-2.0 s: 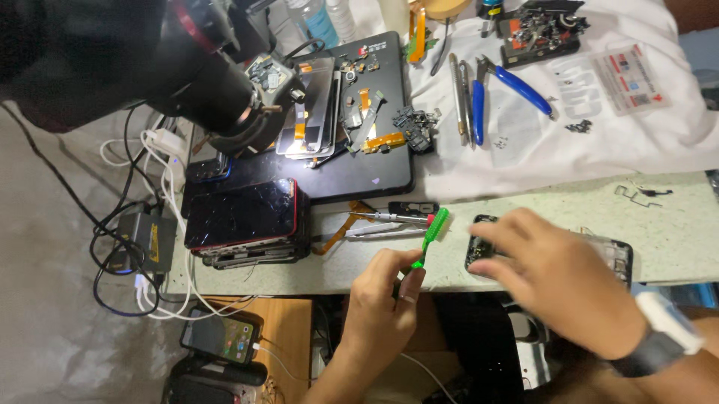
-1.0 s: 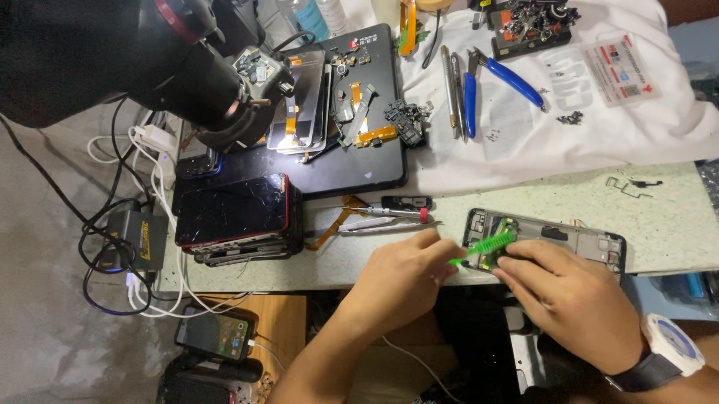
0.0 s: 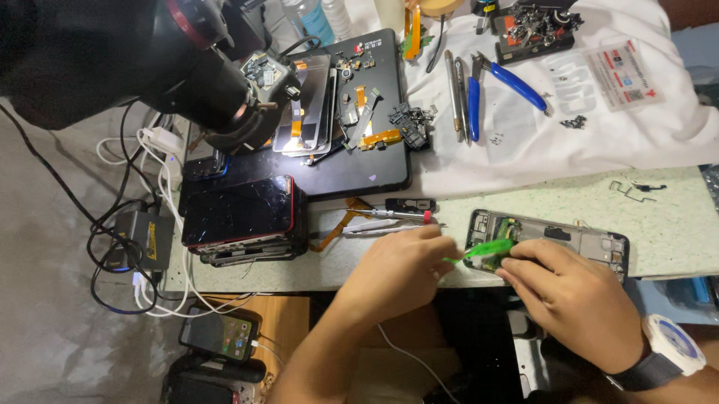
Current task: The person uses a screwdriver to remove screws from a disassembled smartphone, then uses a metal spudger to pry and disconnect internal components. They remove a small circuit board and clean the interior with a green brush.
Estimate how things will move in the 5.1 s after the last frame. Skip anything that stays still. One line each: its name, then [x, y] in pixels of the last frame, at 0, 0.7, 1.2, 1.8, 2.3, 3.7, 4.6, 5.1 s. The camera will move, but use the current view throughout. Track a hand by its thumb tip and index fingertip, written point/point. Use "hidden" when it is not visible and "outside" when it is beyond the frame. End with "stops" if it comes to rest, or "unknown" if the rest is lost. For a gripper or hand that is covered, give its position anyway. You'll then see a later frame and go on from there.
green toothbrush: [463, 257] [479, 214] [471, 247] [474, 230] [434, 262] [472, 227] [469, 225] [458, 249]
left hand: [446, 267]/[456, 261] [458, 229]/[468, 223] [449, 255]/[462, 249] [451, 247]/[461, 239] [423, 274]/[427, 268] [448, 249]/[459, 238] [442, 251]/[450, 241] [443, 271]/[448, 262]

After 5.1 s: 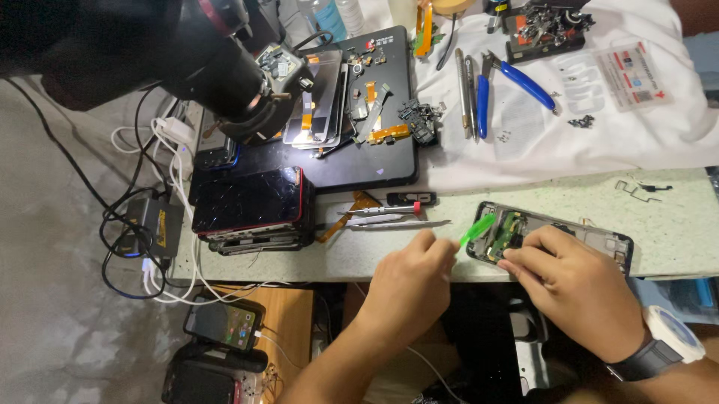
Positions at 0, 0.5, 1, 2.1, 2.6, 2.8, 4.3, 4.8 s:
green toothbrush: [463, 241] [466, 276] [428, 256] [441, 266] [417, 224] [433, 234] [461, 232] [471, 231]
disassembled smartphone frame: [549, 241] [542, 241] [542, 241] [549, 242] [551, 248] [558, 255] [546, 253] [547, 252]
small green circuit board: [506, 235] [498, 234] [498, 238] [503, 237] hidden hidden [488, 231] [491, 231]
left hand: [447, 263]/[452, 254] [454, 292]/[454, 286] [413, 269]/[415, 263] [426, 281]/[429, 271] [433, 243]/[421, 240] [449, 253]/[427, 250] [475, 249]/[466, 240] [480, 247]/[473, 236]
right hand: [500, 267]/[511, 259] [507, 268]/[518, 256] [504, 271]/[523, 260] [500, 270]/[523, 263] [551, 235]/[544, 224] [568, 222]/[586, 214] [495, 243]/[499, 214] [497, 247]/[493, 224]

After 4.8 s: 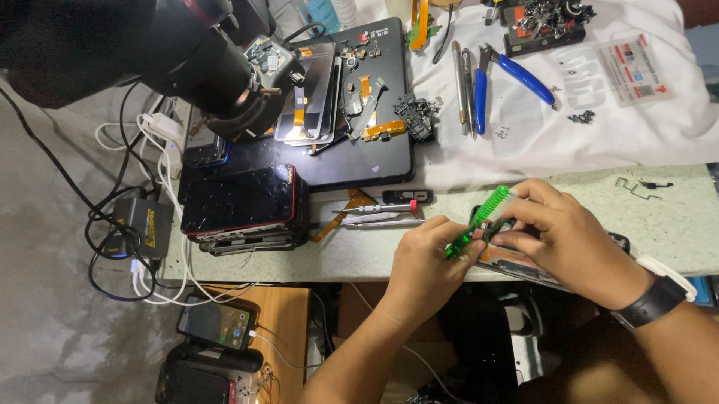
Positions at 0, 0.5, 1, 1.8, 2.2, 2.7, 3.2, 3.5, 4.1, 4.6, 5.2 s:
green toothbrush: [472, 229] [478, 238] [475, 240] [473, 240] [469, 236] [465, 231] [454, 221] [449, 213] [446, 209] [447, 210] [449, 224]
disassembled smartphone frame: [548, 250] [540, 252] [539, 254] [540, 253] [540, 251] [538, 248] [530, 254] stops
left hand: [480, 245]/[474, 234] [490, 258]/[474, 250] [484, 256]/[474, 249] [486, 258]/[470, 252] [488, 255]/[472, 246] [483, 251]/[468, 241] [476, 246]/[469, 238] [478, 246]/[472, 226] [467, 236]/[464, 235] [463, 239]/[464, 237] [467, 243]/[459, 239]
right hand: [497, 245]/[494, 222] [500, 248]/[498, 230] [500, 243]/[498, 229] [497, 245]/[497, 235] [503, 243]/[492, 230] [491, 244]/[482, 231] [485, 244]/[484, 225] [481, 246]/[482, 226] [484, 242]/[470, 225] [483, 242]/[481, 230] [482, 241]/[476, 232]

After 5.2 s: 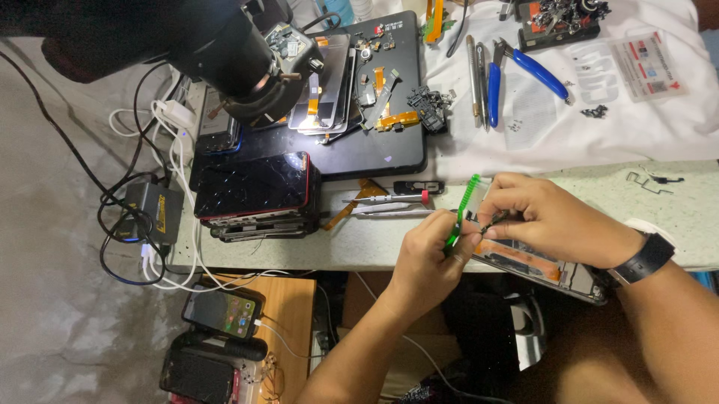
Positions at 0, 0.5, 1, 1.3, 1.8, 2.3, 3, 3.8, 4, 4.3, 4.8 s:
green toothbrush: [460, 218] [470, 232] [410, 213] [389, 215] [335, 215] [340, 203] [402, 209] [436, 198] [406, 182] [422, 194] [434, 240]
disassembled smartphone frame: [537, 250] [536, 251] [535, 252] [533, 251] [531, 250] [506, 277] [530, 229] [530, 232] [530, 231] [529, 234] [528, 238]
small green circuit board: [490, 224] [484, 226] [478, 228] [475, 226] [478, 225] [475, 225] [483, 198] [485, 197] [483, 201] [479, 207] [485, 214]
tiny black phone component: hidden [482, 232] [446, 220] [423, 217] [365, 217] hidden hidden hidden hidden hidden hidden
left hand: [478, 237]/[469, 232] [478, 242]/[470, 235] [435, 224]/[438, 223] [411, 219]/[417, 222] [361, 220]/[356, 216] [351, 204]/[344, 196] [402, 221]/[404, 185] [430, 200]/[455, 192] [408, 184]/[427, 175] [422, 197]/[445, 187] [425, 259]/[433, 232]
right hand: [492, 236]/[486, 226] [496, 232]/[488, 223] [491, 234]/[477, 221] [482, 229]/[481, 227] [498, 231]/[490, 221] [497, 237]/[489, 227] [501, 196]/[486, 167] [505, 189]/[490, 181] [511, 187]/[491, 182] [499, 198]/[482, 191] [499, 217]/[497, 212]

